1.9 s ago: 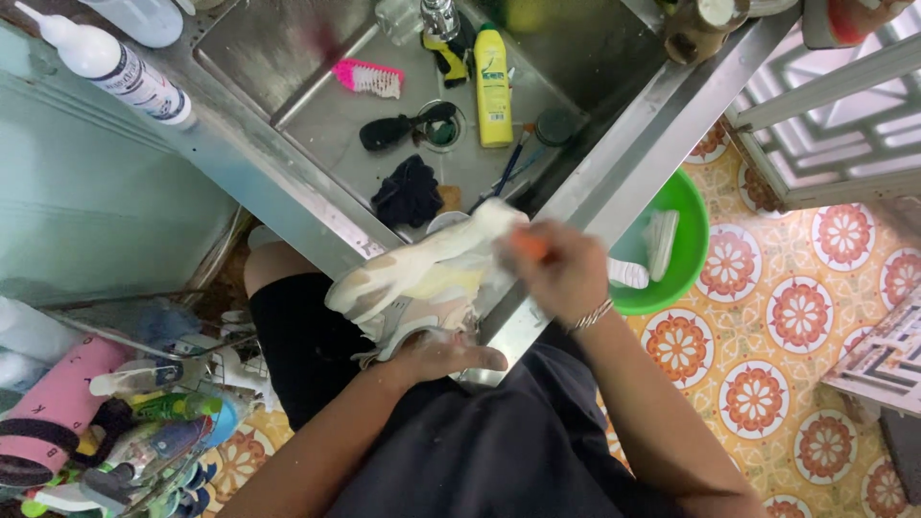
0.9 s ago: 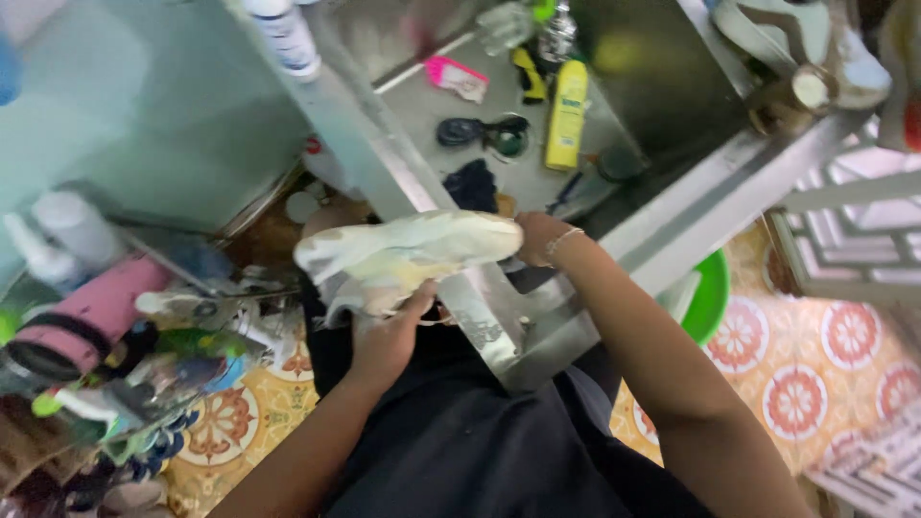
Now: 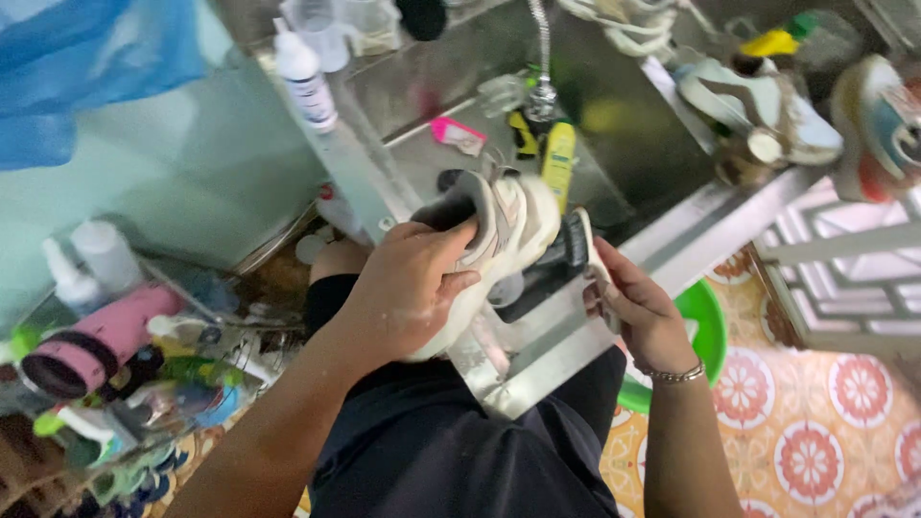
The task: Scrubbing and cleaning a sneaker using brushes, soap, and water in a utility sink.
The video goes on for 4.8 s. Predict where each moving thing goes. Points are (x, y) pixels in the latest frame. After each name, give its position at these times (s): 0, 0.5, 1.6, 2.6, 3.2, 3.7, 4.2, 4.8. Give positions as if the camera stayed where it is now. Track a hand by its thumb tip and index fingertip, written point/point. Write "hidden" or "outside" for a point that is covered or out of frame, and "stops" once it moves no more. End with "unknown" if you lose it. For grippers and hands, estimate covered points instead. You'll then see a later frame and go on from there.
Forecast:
cream and yellow sneaker: (492, 245) (502, 338) (509, 358) (515, 366) (524, 365) (524, 366) (504, 376) (490, 379)
white brush with orange handle: (590, 262) (589, 285) (581, 306) (578, 316) (600, 306) (592, 307) (559, 334) (546, 347)
left hand: (479, 273)/(482, 225) (554, 325)/(544, 286) (562, 353)/(560, 308) (562, 377)/(555, 321) (560, 376)/(555, 314) (560, 380)/(551, 334) (564, 381)/(545, 335) (558, 391)/(545, 330)
right hand: (599, 287)/(589, 245) (580, 294)/(597, 286) (571, 310)/(584, 299) (575, 321)/(583, 312) (581, 311)/(593, 307) (593, 284)/(617, 306) (573, 296)/(597, 321) (558, 302)/(586, 328)

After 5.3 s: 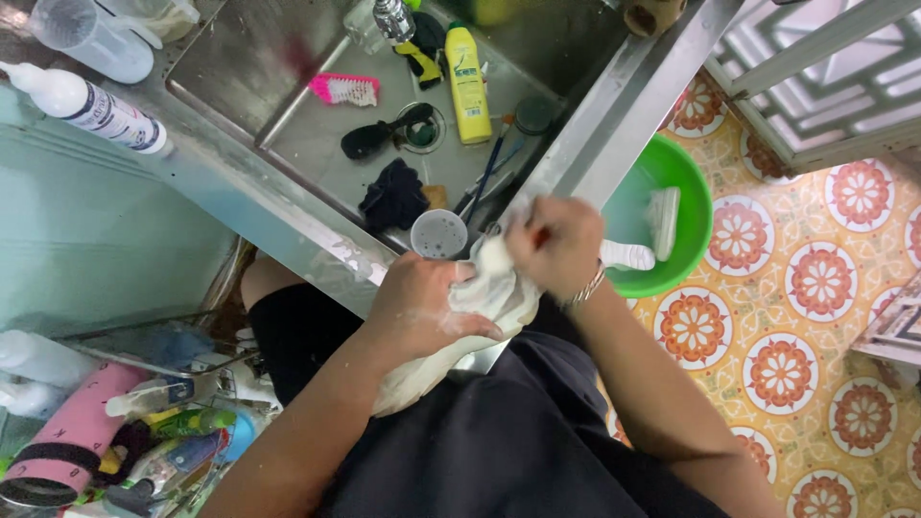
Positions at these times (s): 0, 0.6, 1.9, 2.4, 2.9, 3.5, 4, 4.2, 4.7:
cream and yellow sneaker: (460, 334) (463, 336) (360, 242) (359, 222) (388, 209) stops
white brush with orange handle: (514, 248) (519, 248) hidden (463, 176) (467, 278) (457, 300) (477, 262) (489, 248) (460, 288)
left hand: (499, 340)/(470, 270) (503, 345)/(472, 293) (339, 334)/(354, 304) (407, 312)/(404, 270) (457, 284)/(444, 267) (456, 293)/(439, 276) (451, 291)/(440, 278) (447, 300)/(438, 282) (445, 298)/(432, 282)
right hand: (503, 224)/(525, 247) (512, 223)/(535, 242) (450, 242)/(445, 231) (471, 188)/(475, 176) (464, 291)/(476, 269) (456, 318)/(460, 288) (476, 267)/(488, 259) (482, 259)/(494, 247) (458, 299)/(466, 277)

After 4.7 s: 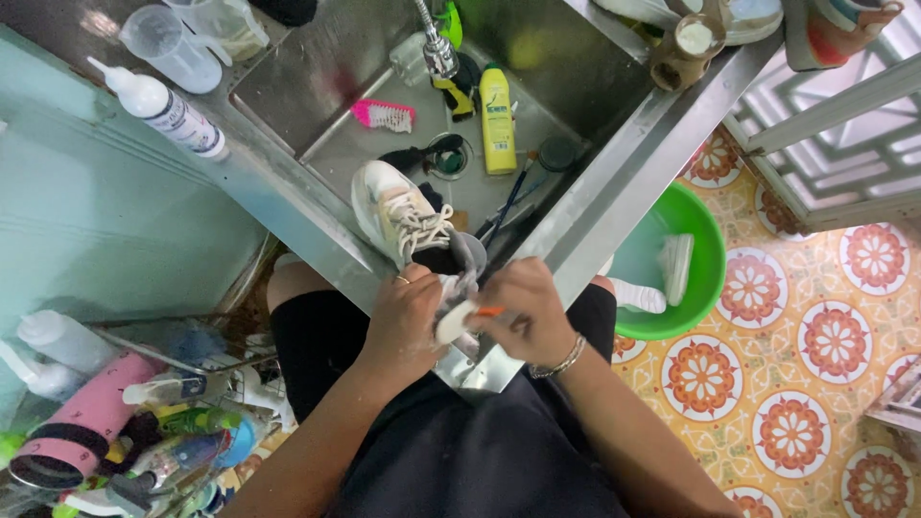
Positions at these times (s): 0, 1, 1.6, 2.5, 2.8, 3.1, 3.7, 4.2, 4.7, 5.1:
cream and yellow sneaker: (414, 233) (403, 247) (401, 253) (405, 262) (408, 261) (413, 265) (466, 266) (433, 297) (428, 301) (421, 285)
white brush with orange handle: (471, 315) (472, 269) (466, 275) (460, 271) (470, 264) (478, 268) (540, 265) (549, 263) (468, 247) (479, 246)
left hand: (455, 323)/(444, 307) (412, 338)/(406, 314) (403, 344)/(412, 313) (420, 347)/(408, 312) (421, 348)/(417, 316) (413, 367)/(411, 329) (419, 394)/(427, 369) (393, 405)/(398, 386) (396, 400)/(404, 379) (386, 394)/(396, 365)
right hand: (468, 326)/(478, 305) (460, 274)/(472, 263) (454, 284)/(467, 277) (451, 281)/(463, 266) (461, 273)/(470, 260) (476, 275)/(487, 266) (535, 271)/(533, 273) (545, 282)/(553, 253) (469, 271)/(466, 245) (481, 266)/(477, 238)

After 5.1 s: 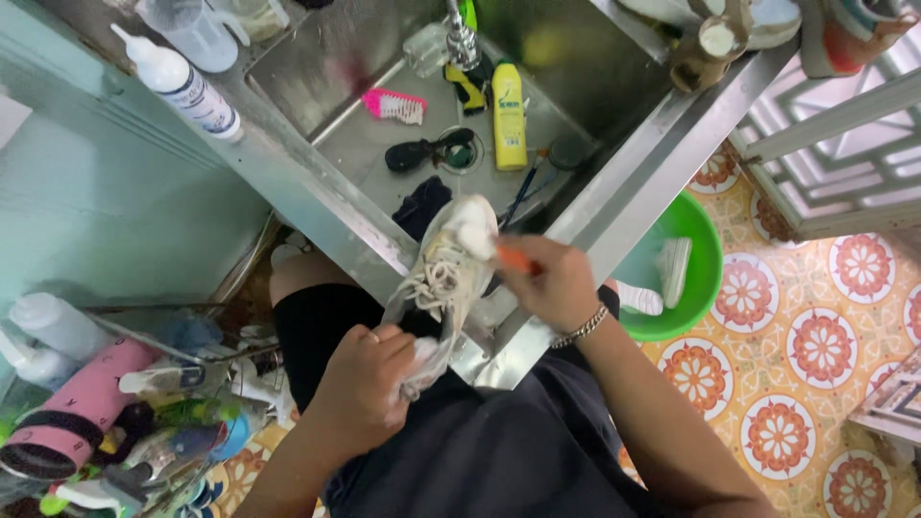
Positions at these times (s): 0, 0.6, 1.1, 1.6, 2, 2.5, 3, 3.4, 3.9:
cream and yellow sneaker: (443, 285) (376, 249) (352, 275) (364, 276) (389, 282) (401, 287) (418, 292) stops
white brush with orange handle: (497, 250) (498, 200) (485, 188) (472, 176) stops
white squeeze bottle with nozzle: (187, 89) (187, 89) (193, 121) (466, 131) (538, 284) (518, 293) (506, 297) (510, 299) (546, 277)
left hand: (404, 391)/(416, 363) (320, 327)/(318, 287) (359, 304)/(340, 295) (372, 309)/(361, 289) (403, 308)/(404, 284) (418, 327)/(418, 309) (449, 339)/(453, 325) (454, 355)/(457, 335) (440, 347)/(452, 336)
right hand: (503, 269)/(500, 242) (472, 160)/(477, 133) (219, 169)/(207, 95) (502, 165)/(522, 121) (543, 323)/(570, 276) (523, 326)/(542, 281) (516, 331)/(534, 285) (515, 337)/(533, 292) (546, 310)/(573, 275)

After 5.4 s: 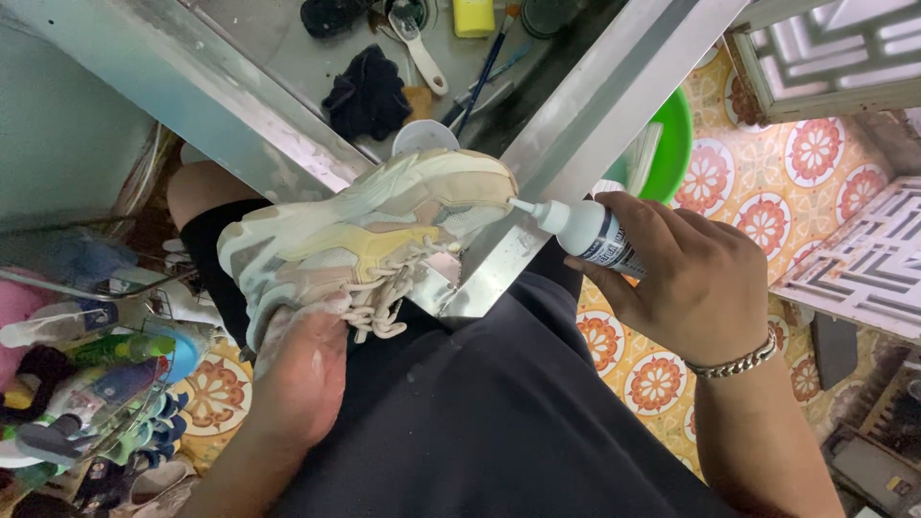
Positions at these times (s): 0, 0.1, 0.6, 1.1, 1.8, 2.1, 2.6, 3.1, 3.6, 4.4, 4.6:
cream and yellow sneaker: (367, 245) (368, 245) (368, 244) (369, 246) (382, 245) (392, 245) (401, 224) (333, 133) (375, 144) (378, 139) (366, 141)
white squeeze bottle with nozzle: (593, 233) (595, 236) (594, 239) (586, 232) (486, 305) (478, 303) (518, 297) (526, 321) (476, 315) (474, 288) (536, 247)
left hand: (318, 312)/(324, 294) (317, 313)/(322, 294) (319, 318)/(329, 298) (322, 339)/(329, 331) (420, 325)/(434, 294) (428, 326)/(441, 302) (417, 321)/(431, 291) (189, 238)/(247, 192) (260, 248)/(322, 204) (272, 240)/(335, 204) (258, 246)/(310, 211)
right hand: (571, 264)/(609, 195) (573, 265)/(613, 198) (568, 264)/(611, 202) (565, 258)/(600, 194) (480, 334)/(486, 262) (485, 328)/(480, 257) (498, 333)/(512, 258) (500, 348)/(524, 268) (459, 344)/(478, 257) (460, 316)/(476, 235) (494, 287)/(519, 217)

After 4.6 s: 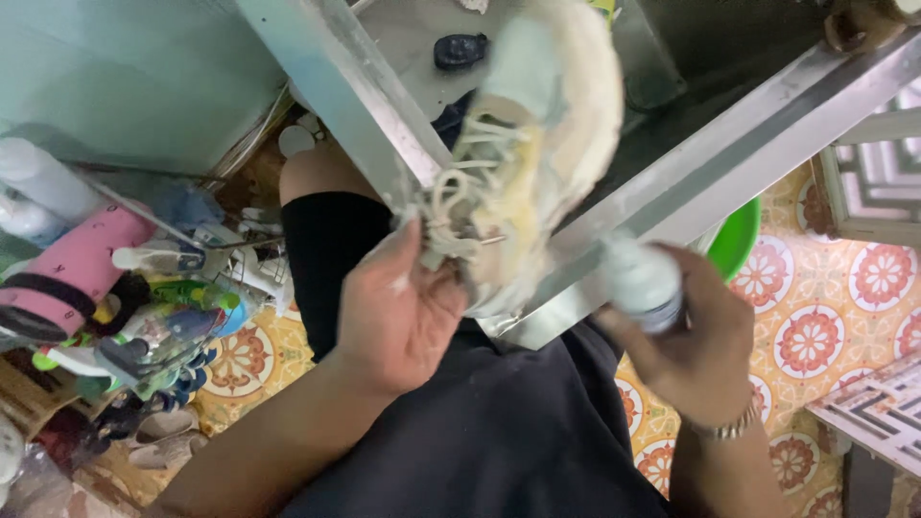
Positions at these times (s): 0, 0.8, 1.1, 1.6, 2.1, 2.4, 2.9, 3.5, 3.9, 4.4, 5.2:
cream and yellow sneaker: (521, 158) (414, 156) (397, 158) (403, 163) (411, 153) (409, 154) (448, 148) (519, 245) stops
white squeeze bottle with nozzle: (642, 285) (537, 81) (542, 41) stops
blue and white toothbrush: (584, 131) (584, 131) (584, 131) hidden hidden hidden (625, 135) (708, 274) (683, 269) (673, 260) (681, 260)
left hand: (405, 221)/(453, 204) (370, 199)/(392, 177) (337, 188)/(363, 180) (344, 194)/(367, 186) (356, 192)/(383, 174) (357, 196)/(388, 181) (395, 188)/(418, 169) (533, 321)/(544, 300) (546, 318)/(544, 302) stops
right hand: (589, 311)/(631, 255) (517, 92)/(545, 68) (570, 115)/(580, 98) (558, 166)/(571, 170) (560, 143)/(567, 130) (541, 155)/(548, 145) (629, 117)/(664, 101) (710, 244)/(726, 247) (691, 245)/(707, 252) (691, 236)/(708, 244) (697, 234)/(712, 240)

